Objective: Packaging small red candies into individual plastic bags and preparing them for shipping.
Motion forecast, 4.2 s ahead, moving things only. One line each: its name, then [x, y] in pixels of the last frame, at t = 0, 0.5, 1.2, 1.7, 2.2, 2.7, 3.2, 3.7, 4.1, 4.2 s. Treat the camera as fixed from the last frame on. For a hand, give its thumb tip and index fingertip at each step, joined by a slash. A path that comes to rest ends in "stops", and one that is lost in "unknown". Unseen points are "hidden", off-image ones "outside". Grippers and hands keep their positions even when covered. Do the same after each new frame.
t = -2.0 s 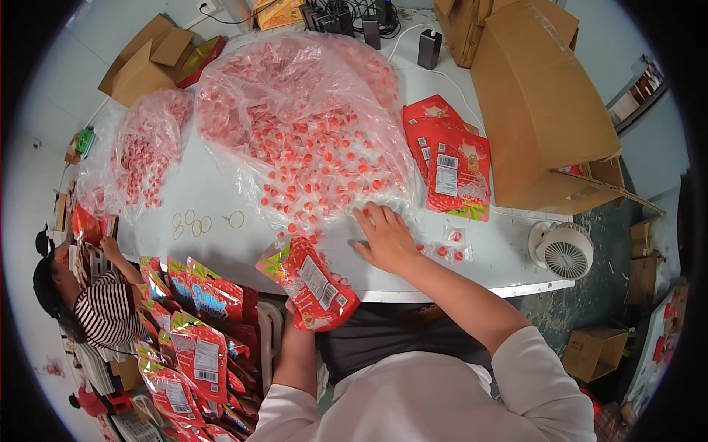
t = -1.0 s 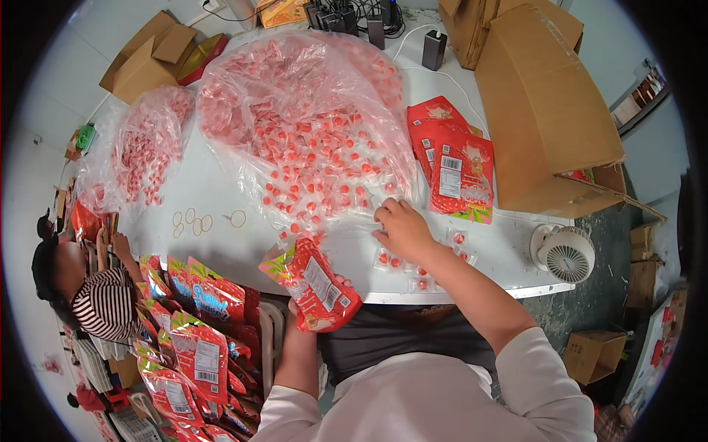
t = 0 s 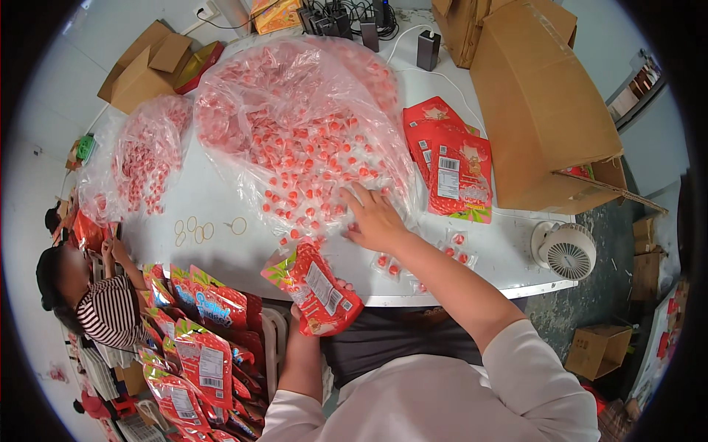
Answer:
red printed candy pouch: [315, 287] [316, 289] [314, 288] [327, 281] [404, 262] [426, 254] [436, 253] [429, 253] [312, 303] [307, 305]
handful of wrapped red candies: [389, 265] [389, 265] [409, 257] [416, 245] [463, 214] [470, 231] [468, 224] hidden hidden hidden
left hand: [287, 315]/[325, 265] [288, 315]/[326, 264] [286, 315]/[325, 265] [333, 313]/[340, 264] [402, 289]/[381, 244] [426, 279]/[404, 237] [434, 281]/[415, 240] [436, 278]/[412, 239] [348, 334]/[316, 285] [345, 338]/[312, 287]
right hand: [348, 229]/[348, 196] [352, 229]/[353, 203] [367, 278]/[373, 242] [398, 245]/[403, 242] [463, 180]/[455, 184] [465, 202]/[463, 206] [461, 197]/[456, 206] [464, 199]/[443, 200] [356, 277]/[348, 255] [357, 280]/[351, 258]

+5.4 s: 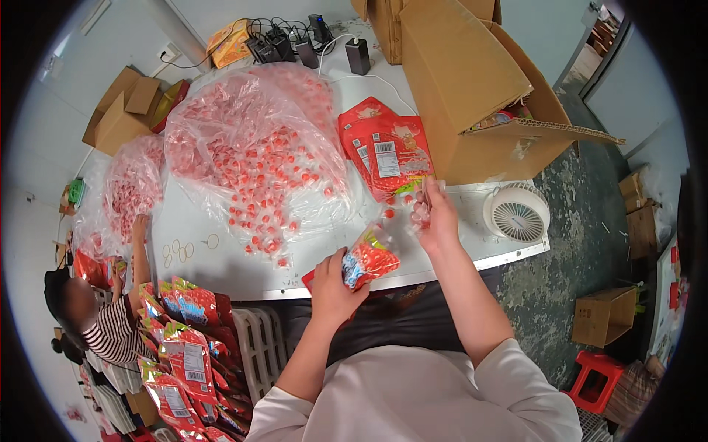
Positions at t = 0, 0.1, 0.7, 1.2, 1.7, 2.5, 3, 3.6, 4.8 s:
red printed candy pouch: [366, 261] [373, 258] [327, 264] [330, 280] [298, 268] [360, 263] [347, 266] [364, 252] [400, 258]
few wrapped red candies: [395, 207] [395, 207] [395, 207] [368, 214] [364, 225] [363, 235] hidden hidden hidden
left hand: [365, 284]/[342, 252] [374, 281]/[350, 247] [358, 290]/[336, 259] [354, 301]/[321, 264] [323, 283]/[293, 261] [366, 283]/[337, 247] [372, 279]/[332, 251] [355, 286]/[352, 248] [372, 273]/[374, 273]
right hand: [422, 186]/[419, 187] [428, 184]/[414, 184] [422, 215]/[424, 200] [357, 234]/[369, 201] [355, 231]/[360, 220] [376, 211]/[371, 213] [352, 288]/[372, 222] [391, 274]/[397, 270] [430, 266]/[424, 259]

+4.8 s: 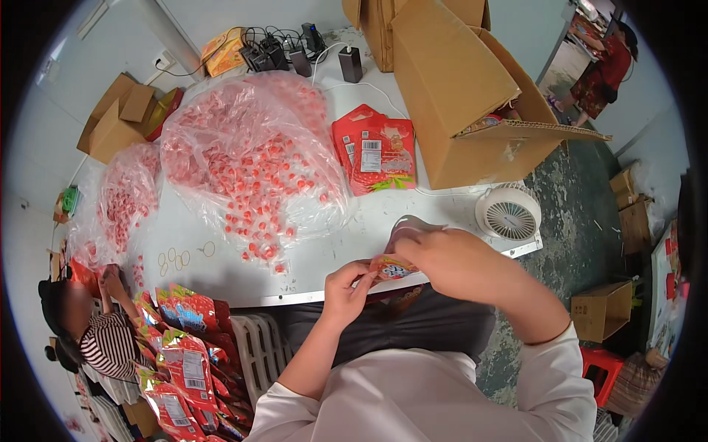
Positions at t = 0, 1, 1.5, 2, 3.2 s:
red printed candy pouch: [398, 259] [398, 303] [393, 315] [386, 318] [375, 321]
left hand: [370, 275]/[373, 274] [376, 312]/[375, 304] [389, 325]/[393, 313] [382, 329]/[384, 320] [378, 325]/[377, 315]
right hand: [429, 264]/[422, 258] [419, 317]/[420, 296] [404, 323]/[415, 314] [397, 323]/[399, 315] [397, 323]/[399, 313]

